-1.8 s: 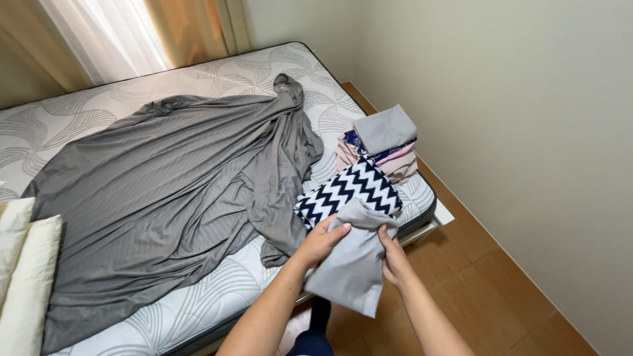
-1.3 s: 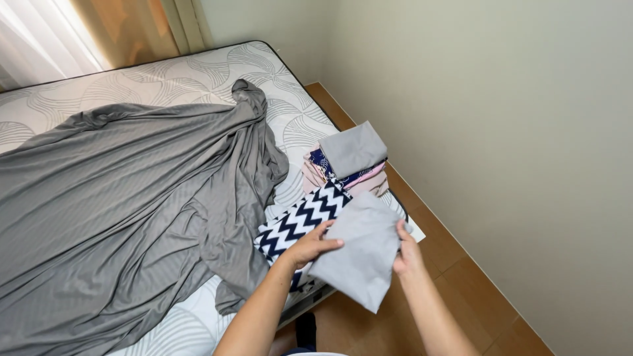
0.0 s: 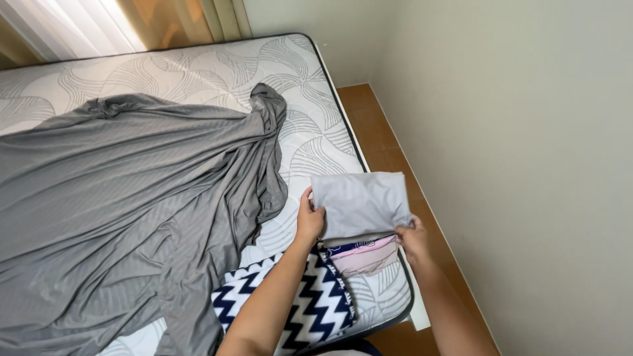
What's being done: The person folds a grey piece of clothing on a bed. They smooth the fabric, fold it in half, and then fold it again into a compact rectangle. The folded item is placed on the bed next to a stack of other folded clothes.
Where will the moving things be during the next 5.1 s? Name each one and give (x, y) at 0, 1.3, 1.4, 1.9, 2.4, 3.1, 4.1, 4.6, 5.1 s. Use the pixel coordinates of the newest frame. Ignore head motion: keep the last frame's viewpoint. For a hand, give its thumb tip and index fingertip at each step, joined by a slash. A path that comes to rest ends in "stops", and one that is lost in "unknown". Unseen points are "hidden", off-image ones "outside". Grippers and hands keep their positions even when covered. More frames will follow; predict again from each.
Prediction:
left hand: (324, 208)/(315, 186) (285, 252)/(287, 248) (273, 262)/(275, 258) (217, 312)/(219, 310) (184, 339)/(182, 336) outside/(55, 354) (53, 308)/(58, 302) (43, 313)/(39, 293) (59, 290)/(59, 287)
right hand: (398, 225)/(405, 211) (335, 250)/(332, 238) (320, 260)/(316, 250) (259, 309)/(253, 303) (226, 316)/(221, 308) (120, 346)/(120, 338) (95, 300)/(91, 303) (98, 298)/(99, 300) (89, 306)/(88, 311)

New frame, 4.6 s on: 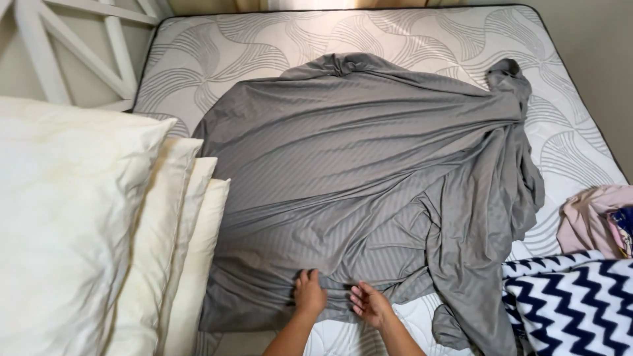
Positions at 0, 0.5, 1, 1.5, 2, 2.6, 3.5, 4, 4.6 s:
large dark grey striped sheet: (366, 188) (362, 188) (373, 189) (384, 178) (393, 171) (417, 189) (455, 212) (447, 223) (421, 234)
left hand: (327, 290)/(318, 270) (318, 267)/(316, 263) (304, 286)/(308, 278) (356, 242)/(357, 235) (384, 258)/(380, 230) (438, 282)/(440, 274) (454, 293)/(435, 263) (457, 267)/(452, 268) outside
right hand: (362, 283)/(358, 284) (356, 289)/(351, 294) (360, 294)/(352, 306) (373, 246)/(340, 261) (461, 241)/(440, 235) (481, 281)/(469, 295) (505, 244)/(499, 241) outside (457, 266)/(443, 273)

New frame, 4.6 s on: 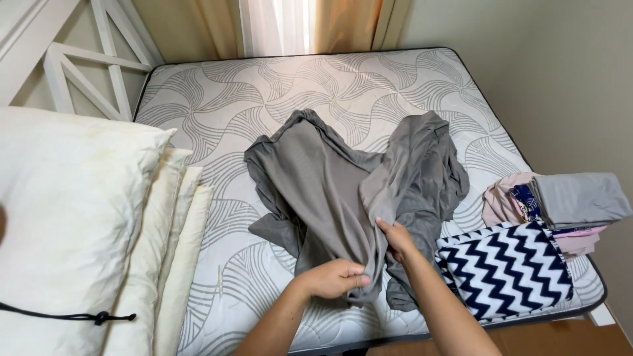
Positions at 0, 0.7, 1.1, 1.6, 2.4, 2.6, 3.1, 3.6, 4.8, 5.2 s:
large dark grey striped sheet: (358, 203) (350, 229) (364, 235) (388, 228) (402, 235) (398, 231) (396, 238) (374, 253) (410, 260) (428, 255)
left hand: (366, 275)/(355, 279) (356, 273)/(360, 273) (341, 271)/(344, 269) (381, 241)/(380, 241) (375, 244)/(372, 248) (339, 277)/(332, 276) (403, 209)/(404, 171) (271, 181)/(271, 174) (378, 227)/(379, 217) (388, 223)/(393, 208)
right hand: (379, 216)/(373, 227) (370, 232)/(372, 248) (397, 252)/(396, 251) (431, 275)/(428, 276) (398, 203)/(401, 214) (424, 171)/(429, 181) (402, 183)/(386, 190) (415, 265)/(414, 254) (445, 285)/(447, 267) (465, 290)/(463, 278)

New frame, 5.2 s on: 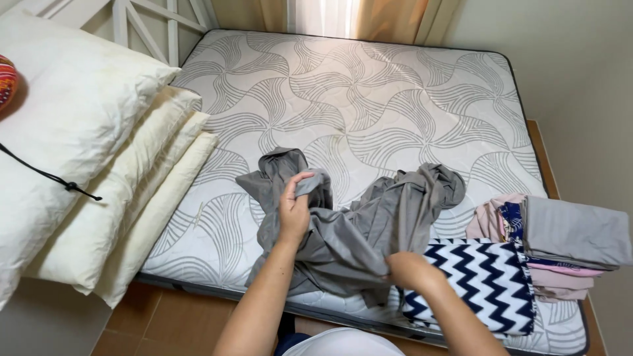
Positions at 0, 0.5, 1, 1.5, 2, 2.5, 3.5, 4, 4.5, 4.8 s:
large dark grey striped sheet: (348, 232) (349, 222) (341, 224) (319, 224) (320, 229) (305, 221) (311, 232) (320, 221) (309, 226) (306, 230)
left hand: (306, 188)/(312, 176) (365, 216)/(368, 218) (297, 184)/(306, 191) (327, 192)/(343, 182) (296, 199)/(303, 187) (290, 177)/(297, 172) (342, 201)/(338, 181) (258, 164)/(260, 159) (290, 196)/(295, 187) (323, 215)/(324, 211)
right hand: (385, 280)/(391, 270) (379, 256)/(381, 242) (391, 245)/(386, 243) (335, 234)/(340, 229) (368, 263)/(376, 244) (319, 261)/(327, 272) (351, 174)/(356, 168) (378, 203)/(382, 179) (345, 197)/(357, 187) (344, 187)/(349, 184)

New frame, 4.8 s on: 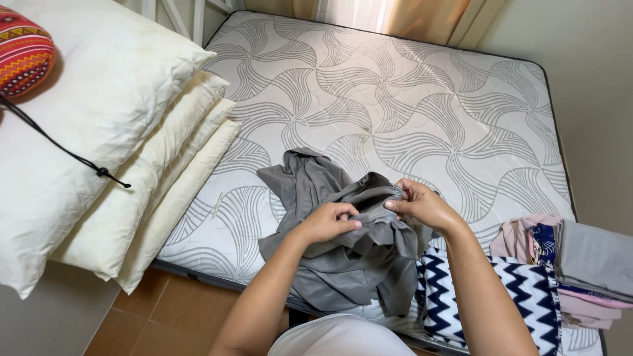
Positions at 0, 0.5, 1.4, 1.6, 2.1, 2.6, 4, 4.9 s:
large dark grey striped sheet: (341, 242) (343, 237) (344, 226) (338, 233) (351, 241) (370, 247) (363, 250) (349, 233)
left hand: (360, 229)/(360, 224) (347, 201)/(348, 200) (385, 239)/(387, 229) (385, 236)/(387, 220) (402, 236)/(400, 206) (368, 222)/(362, 209) (379, 237)/(371, 227) (312, 232)/(312, 212)
right hand: (387, 203)/(391, 200) (385, 197)/(396, 197) (430, 195)/(426, 185) (438, 191)/(433, 182) (428, 210)/(422, 199) (462, 207)/(459, 201) (387, 231)/(382, 221) (490, 188)/(493, 181)

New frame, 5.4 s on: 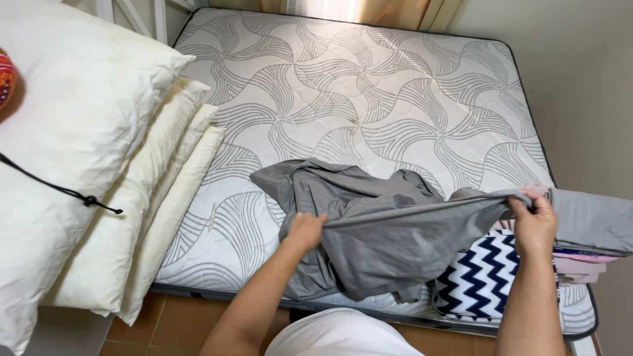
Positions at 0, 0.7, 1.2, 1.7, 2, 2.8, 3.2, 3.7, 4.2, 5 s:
large dark grey striped sheet: (371, 235) (372, 223) (382, 225) (389, 225) (390, 235) (339, 196) (381, 188) (386, 229) (406, 215) (426, 209)
left hand: (318, 228)/(324, 219) (320, 190)/(314, 187) (320, 168)/(320, 163) (333, 146)/(348, 153) (434, 216)/(425, 202) (236, 96)/(232, 95) (291, 103)/(286, 97) (410, 154)/(418, 142) (385, 214)/(378, 204) (418, 167)/(420, 155)
right hand: (516, 195)/(521, 190) (487, 227)/(485, 225) (483, 225)/(485, 222) (473, 209)/(467, 198) (432, 205)/(428, 200) (428, 192)/(423, 184) (567, 169)/(580, 159) (393, 204)/(419, 154) (497, 140)/(494, 143) (509, 150)/(514, 123)

